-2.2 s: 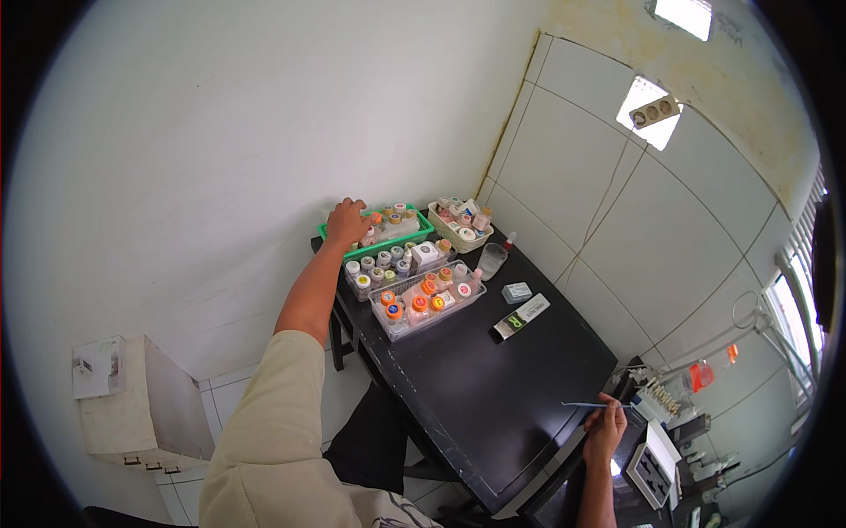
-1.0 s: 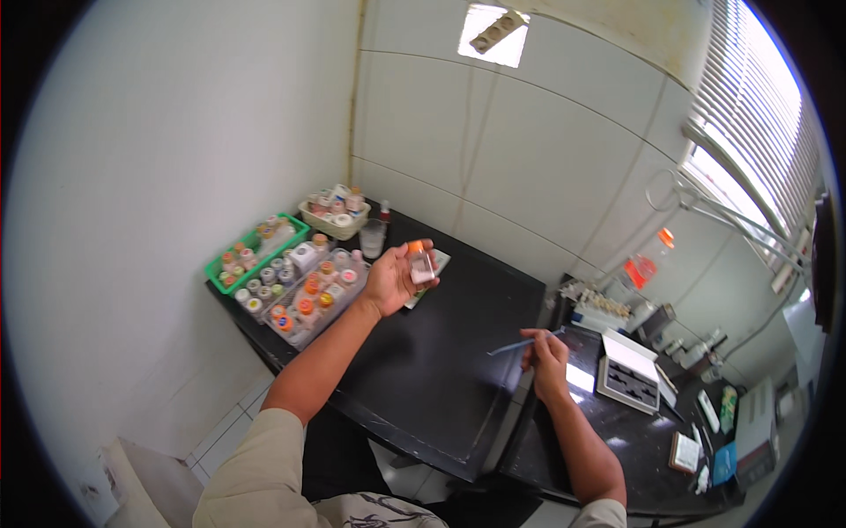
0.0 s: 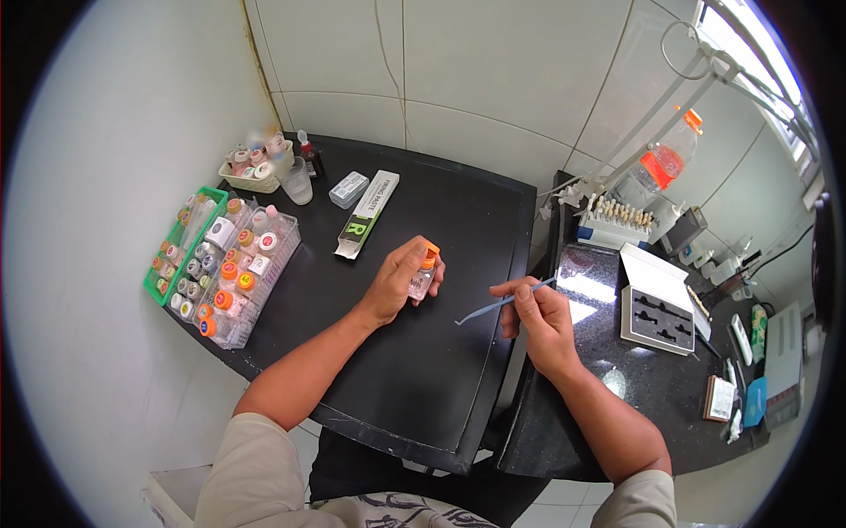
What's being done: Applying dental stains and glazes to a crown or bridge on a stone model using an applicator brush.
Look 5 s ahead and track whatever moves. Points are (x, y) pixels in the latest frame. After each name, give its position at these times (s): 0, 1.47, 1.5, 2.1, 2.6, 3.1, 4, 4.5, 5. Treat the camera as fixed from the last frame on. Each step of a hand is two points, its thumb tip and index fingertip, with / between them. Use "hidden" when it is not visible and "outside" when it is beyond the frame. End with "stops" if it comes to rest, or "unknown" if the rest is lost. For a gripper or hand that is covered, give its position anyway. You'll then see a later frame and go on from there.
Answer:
small clear bottle with orange flip cap: (422, 273) (461, 300) (462, 298) (467, 296) (471, 291) stops
thin blue dental spatula: (505, 301) (511, 319) (511, 317) (517, 302) (524, 291) stops
left hand: (423, 246)/(437, 262) (464, 323)/(477, 278) (465, 325)/(477, 279) (469, 322)/(473, 279) (467, 312)/(476, 269) (469, 318)/(480, 270) (468, 308)/(474, 268) stops
right hand: (520, 284)/(492, 293) (498, 312)/(485, 304) (501, 309)/(487, 302) (511, 298)/(500, 299) (526, 285)/(510, 287) (525, 287)/(509, 287) (529, 292)/(511, 293) (526, 290)/(513, 286) (519, 292)/(506, 292)

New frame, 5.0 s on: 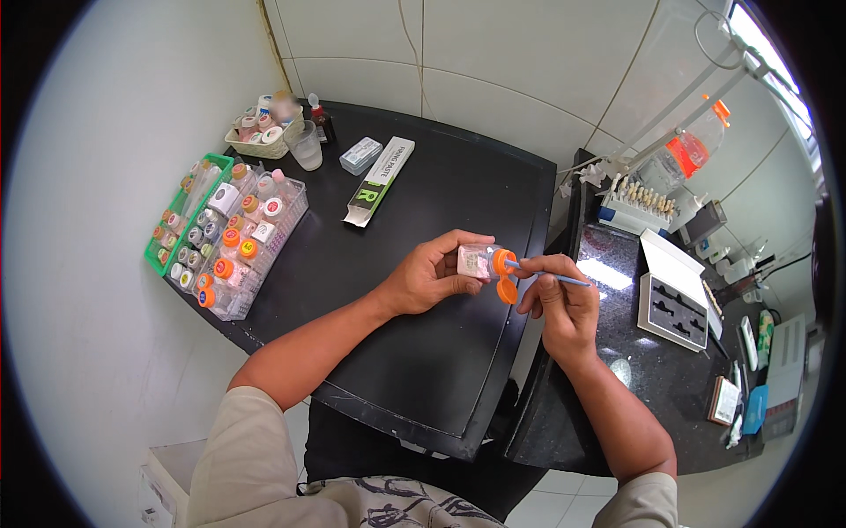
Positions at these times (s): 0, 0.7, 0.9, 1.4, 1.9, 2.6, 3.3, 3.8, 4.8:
small clear bottle with orange flip cap: (485, 261) (487, 262) (485, 264) (484, 254) (483, 254) (474, 264) (466, 265) (474, 257) (480, 265)
thin blue dental spatula: (541, 272) (543, 271) (543, 272) (550, 268) (546, 266) (525, 279) (511, 291) (527, 278) (532, 283)
left hand: (478, 288)/(490, 243) (481, 281)/(490, 233) (483, 291)/(493, 232) (481, 277)/(483, 238) (477, 269)/(484, 235) (480, 296)/(489, 242) (474, 288)/(481, 251) stops
right hand: (539, 269)/(525, 269) (544, 270)/(526, 272) (544, 270)/(529, 269) (547, 267)/(529, 261) (548, 266)/(531, 256) (521, 280)/(510, 274) (501, 293)/(498, 280) (518, 281)/(507, 270) (524, 280)/(513, 277)

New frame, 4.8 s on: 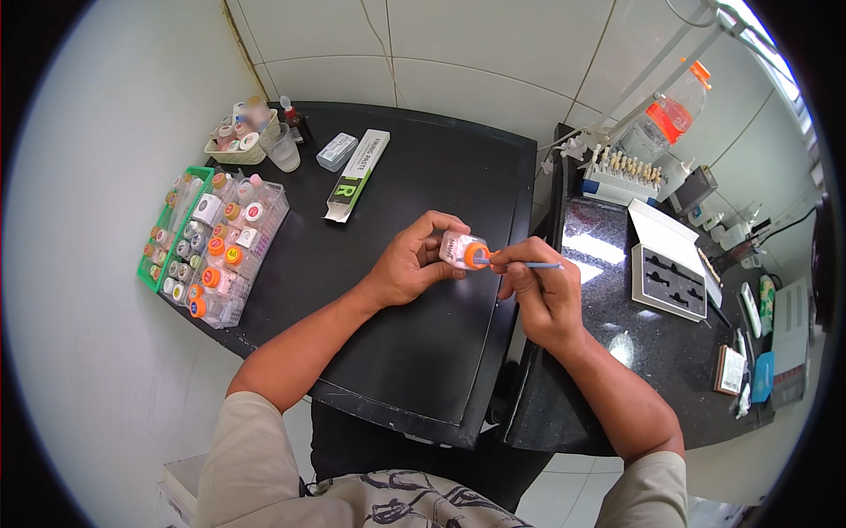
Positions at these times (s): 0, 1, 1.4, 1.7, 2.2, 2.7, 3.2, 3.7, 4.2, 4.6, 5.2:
small clear bottle with orange flip cap: (464, 251) (454, 252) (450, 255) (447, 254) (455, 249) (452, 258) (445, 256) (448, 256) (450, 251) (441, 260) (443, 254)
thin blue dental spatula: (516, 264) (502, 269) (499, 269) (496, 272) (507, 262) (499, 277) stops
right hand: (508, 262)/(496, 259) (496, 271)/(491, 258) (487, 273)/(485, 260) (484, 275)/(481, 262) (493, 265)/(490, 253) (486, 280)/(481, 270) (482, 280)/(479, 268) (482, 283)/(477, 272) (485, 279)/(482, 267) (480, 287)/(475, 273) (482, 281)/(478, 266)

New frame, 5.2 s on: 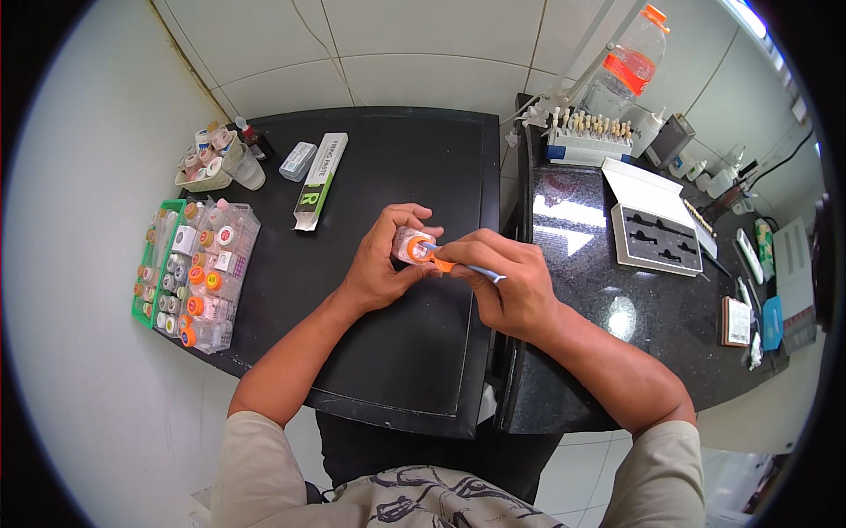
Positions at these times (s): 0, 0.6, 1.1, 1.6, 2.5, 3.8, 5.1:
small clear bottle with orange flip cap: (414, 246) (414, 242) (416, 241) (414, 251) (416, 240) (426, 237) (398, 205)
thin blue dental spatula: (464, 263) (463, 259) (463, 264) (457, 268) (462, 264) (483, 232) (506, 206)
left hand: (436, 265)/(424, 219) (426, 255)/(423, 217) (423, 259)/(429, 217) (433, 269)/(417, 228) (429, 260)/(420, 216) (446, 252)/(426, 211) (421, 216)/(397, 169)
right hand: (452, 268)/(444, 253) (454, 266)/(445, 251) (451, 267)/(444, 255) (451, 274)/(441, 261) (454, 264)/(444, 253) (487, 227)/(471, 213) (527, 187)/(507, 187)

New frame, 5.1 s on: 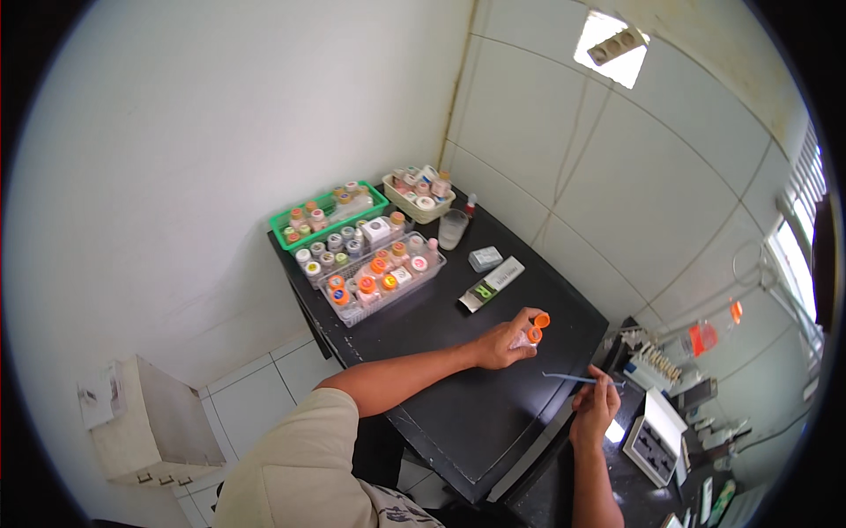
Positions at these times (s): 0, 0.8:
small clear bottle with orange flip cap: (526, 337) (338, 179)
left hand: (534, 353)/(541, 316) (349, 182)/(338, 161)

